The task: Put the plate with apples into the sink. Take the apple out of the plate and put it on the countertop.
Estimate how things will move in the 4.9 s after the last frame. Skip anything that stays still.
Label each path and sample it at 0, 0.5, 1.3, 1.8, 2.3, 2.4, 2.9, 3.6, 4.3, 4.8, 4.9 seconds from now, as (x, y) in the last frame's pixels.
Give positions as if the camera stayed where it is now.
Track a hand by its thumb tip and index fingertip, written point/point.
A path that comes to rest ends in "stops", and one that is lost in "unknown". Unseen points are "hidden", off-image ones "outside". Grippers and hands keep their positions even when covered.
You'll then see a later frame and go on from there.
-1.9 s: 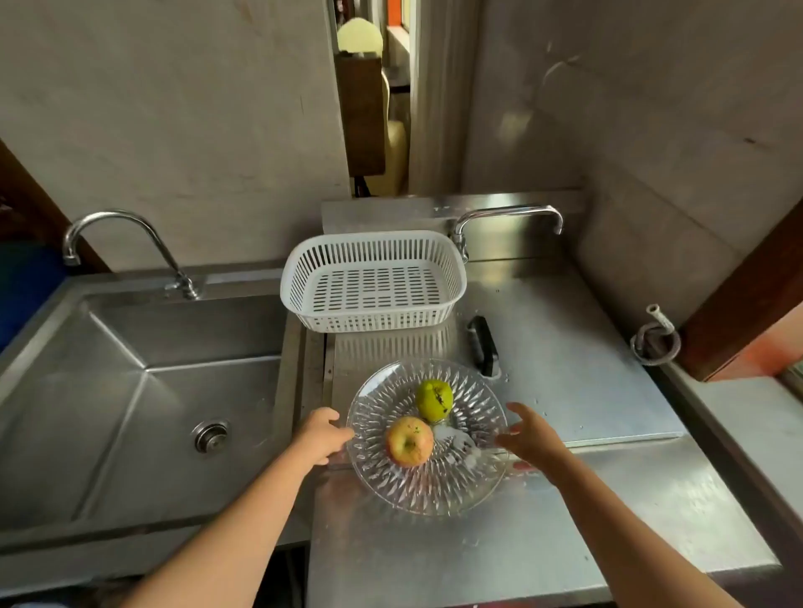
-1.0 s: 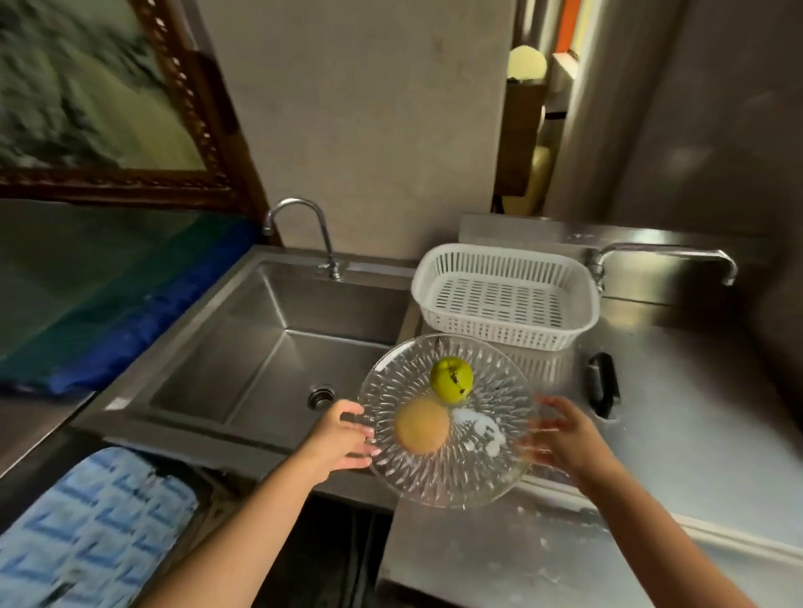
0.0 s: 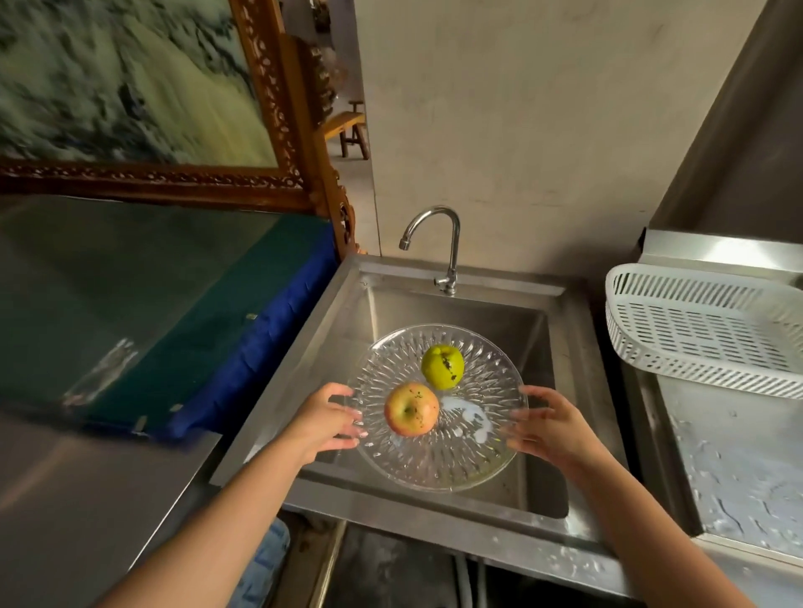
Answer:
clear patterned glass plate: (438, 407) (435, 382) (433, 434) (430, 443) stops
red-yellow apple: (412, 409) (414, 378) (419, 426) (417, 435) (418, 430) (419, 431) (411, 413) (297, 302) (207, 325) (199, 330) (199, 330)
green apple: (443, 366) (439, 343) (437, 400) (436, 409) (435, 403) (435, 404) (437, 399) (337, 281) (241, 302) (233, 307) (233, 307)
left hand: (357, 427)/(357, 393) (370, 382)/(374, 363) (390, 420)/(391, 409) (390, 426)/(390, 416) (417, 439)/(424, 409) (420, 438)/(425, 411) (422, 416)/(417, 398) (302, 301)/(290, 287) (216, 317)/(195, 313) (245, 323)/(213, 304) (290, 323)/(273, 299)
right hand: (517, 434)/(513, 399) (481, 390)/(489, 369) (464, 436)/(472, 417) (461, 444)/(470, 427) (438, 423)/(439, 390) (436, 422)/(436, 394) (431, 409)/(439, 391) (328, 295)/(332, 270) (235, 312)/(240, 289) (276, 312)/(282, 289) (308, 317)/(310, 299)

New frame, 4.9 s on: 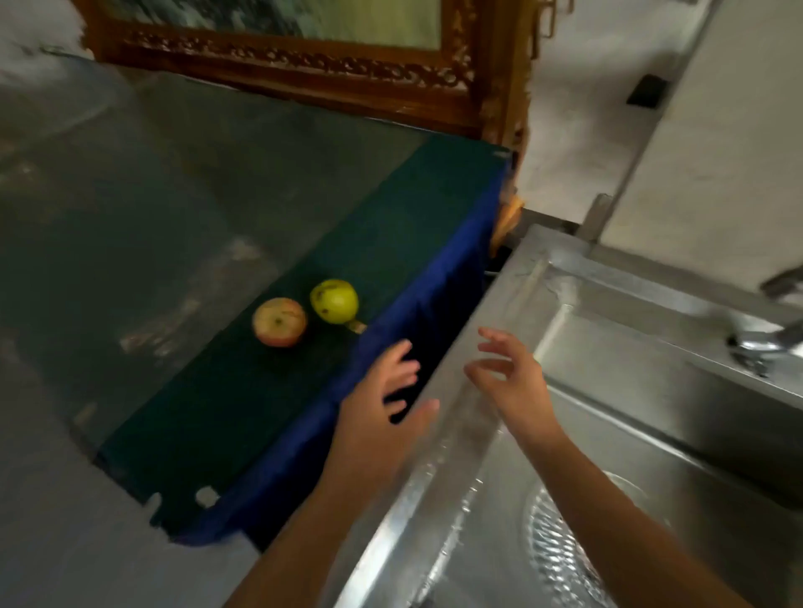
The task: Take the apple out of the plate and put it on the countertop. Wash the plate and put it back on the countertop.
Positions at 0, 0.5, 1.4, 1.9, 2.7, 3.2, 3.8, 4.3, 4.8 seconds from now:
clear patterned glass plate: (583, 549) (583, 549) (588, 480) (600, 440) (551, 416) (607, 444) (623, 476) (623, 443) (725, 418)
chrome faucet handle: (750, 345) (750, 345) (750, 345) (770, 352) (774, 351) stops
left hand: (438, 408)/(413, 346) (584, 526)/(567, 501) (561, 493)/(556, 462) (569, 459)/(561, 427) (582, 367)/(580, 367) (604, 486)/(582, 450) (580, 485)/(582, 458) (581, 455)/(587, 427) (644, 413)/(689, 399)
right hand: (466, 371)/(476, 332) (712, 597)/(734, 561) (771, 510)/(753, 496) outside/(783, 350) (676, 494)/(664, 470) outside (787, 408)/(772, 363) outside outside

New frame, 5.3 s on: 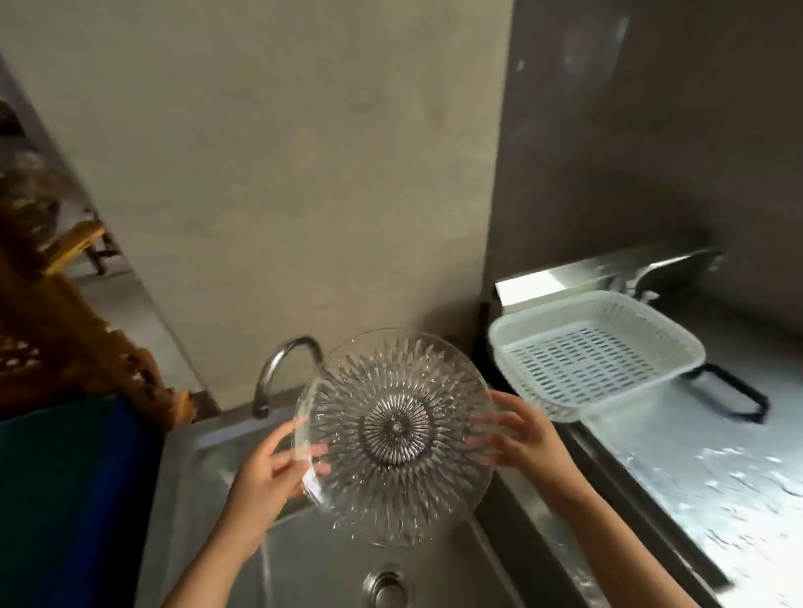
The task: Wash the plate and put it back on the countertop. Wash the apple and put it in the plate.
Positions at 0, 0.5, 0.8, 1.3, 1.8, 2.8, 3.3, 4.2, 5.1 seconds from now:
clear patterned glass plate: (395, 434) (697, 474) (793, 518) (793, 520) (799, 520) hidden hidden hidden hidden
red-yellow apple: outside outside outside outside outside outside outside outside (299, 502)
left hand: (315, 458)/(313, 415) (558, 456)/(547, 418) (635, 500)/(621, 464) (640, 501)/(622, 467) (642, 486)/(621, 461) outside/(242, 605) outside outside (290, 508)/(285, 503)
right hand: (486, 437)/(484, 395) (774, 496)/(763, 452) outside outside outside (385, 526)/(369, 502) outside outside (352, 432)/(351, 434)

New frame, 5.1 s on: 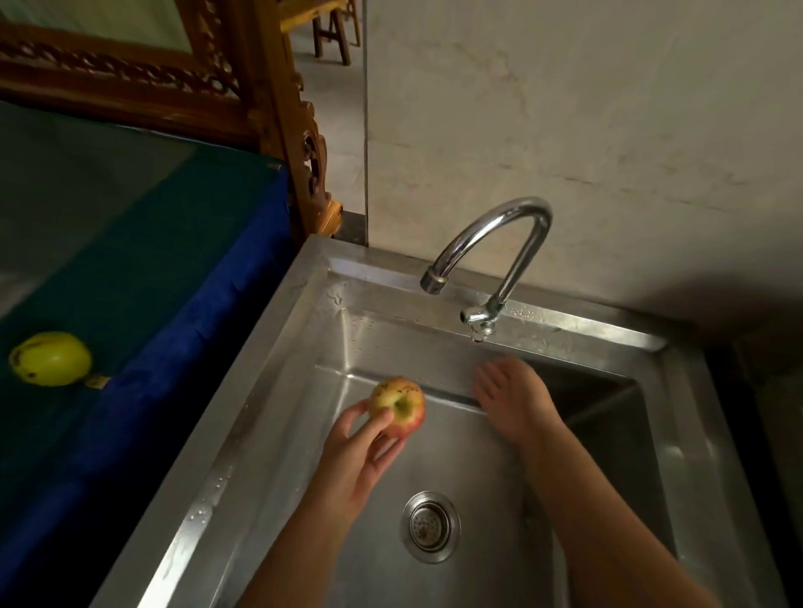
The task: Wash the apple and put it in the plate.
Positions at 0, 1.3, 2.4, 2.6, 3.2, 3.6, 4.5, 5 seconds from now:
red-yellow apple: (398, 406) (406, 357) (403, 357) (400, 349) (439, 377) (702, 487) outside outside
left hand: (388, 413)/(383, 398) (409, 363)/(403, 336) (392, 343)/(414, 352) (388, 335)/(412, 344) (448, 381)/(437, 346) (738, 523)/(712, 436) outside outside
right hand: (497, 369)/(488, 365) (412, 352)/(399, 359) (468, 301)/(471, 309) (471, 314)/(472, 319) (476, 372)/(456, 391) (756, 487)/(679, 474) outside outside

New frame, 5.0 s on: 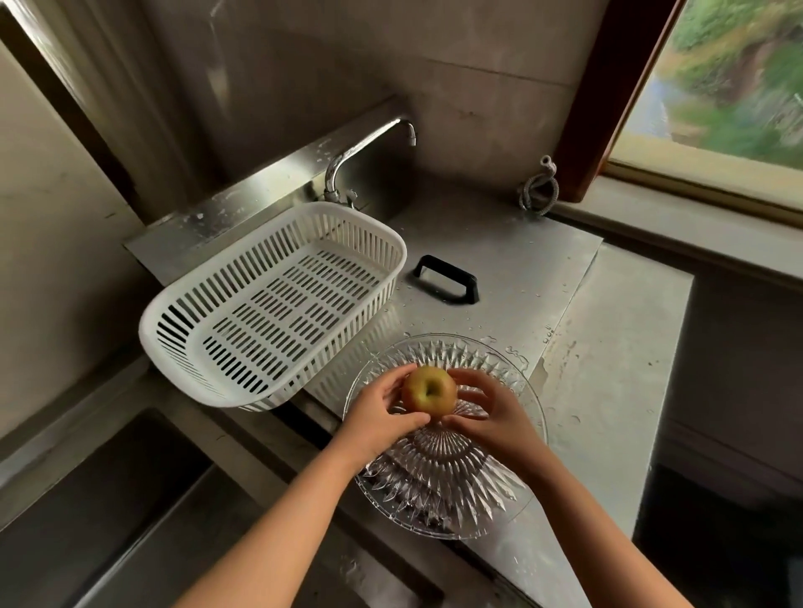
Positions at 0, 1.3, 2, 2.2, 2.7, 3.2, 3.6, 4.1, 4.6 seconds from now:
left hand: (428, 423)/(422, 364) outside unknown
right hand: (439, 425)/(444, 376) outside unknown

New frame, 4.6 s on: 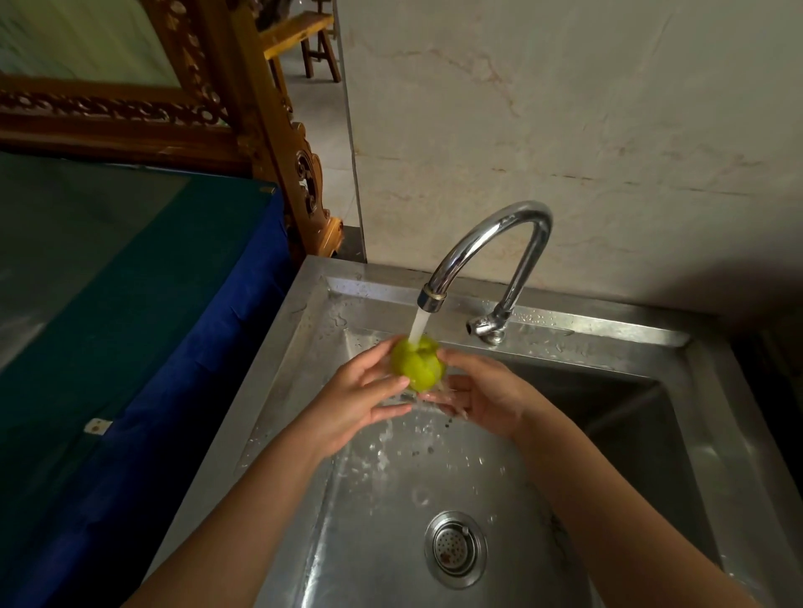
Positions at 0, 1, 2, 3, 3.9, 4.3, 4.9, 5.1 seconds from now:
green apple: (418, 362) (412, 366) (414, 378) outside hidden hidden outside outside
left hand: (411, 378)/(410, 334) (403, 355)/(411, 347) (409, 372)/(412, 358) outside unknown
right hand: (432, 356)/(419, 359) (455, 334)/(439, 367) (486, 374)/(483, 389) outside unknown

